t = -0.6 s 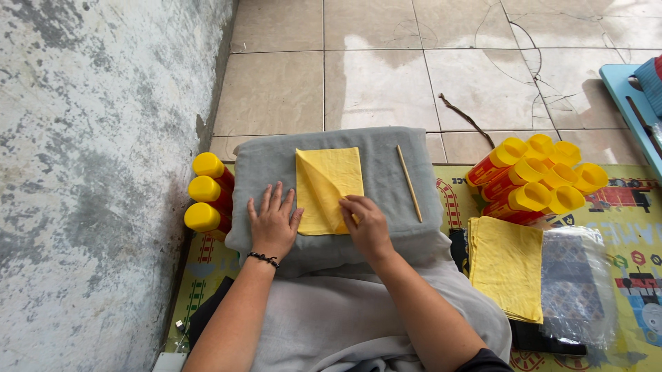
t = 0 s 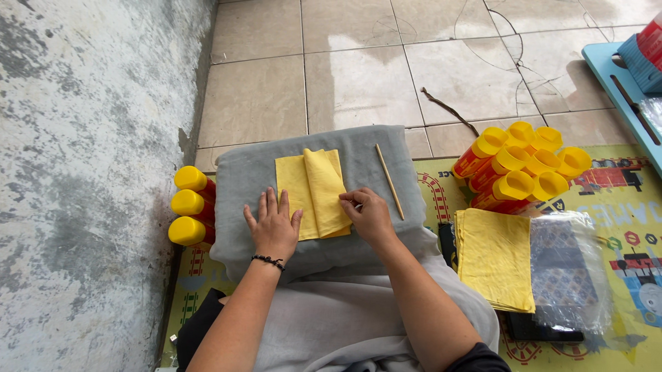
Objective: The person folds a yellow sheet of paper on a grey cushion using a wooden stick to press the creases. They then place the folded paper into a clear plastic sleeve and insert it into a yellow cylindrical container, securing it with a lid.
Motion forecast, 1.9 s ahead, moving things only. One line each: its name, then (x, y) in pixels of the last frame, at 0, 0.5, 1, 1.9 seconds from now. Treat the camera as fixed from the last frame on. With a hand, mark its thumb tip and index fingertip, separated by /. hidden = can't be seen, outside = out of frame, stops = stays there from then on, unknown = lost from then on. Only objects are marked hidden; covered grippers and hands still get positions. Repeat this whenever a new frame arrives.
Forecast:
left hand: (301, 210)/(284, 194) (300, 208)/(287, 195) (298, 207)/(288, 195) (289, 202)/(282, 181)
right hand: (346, 204)/(340, 196) (355, 208)/(346, 179) (374, 205)/(375, 173) (376, 194)/(370, 162)

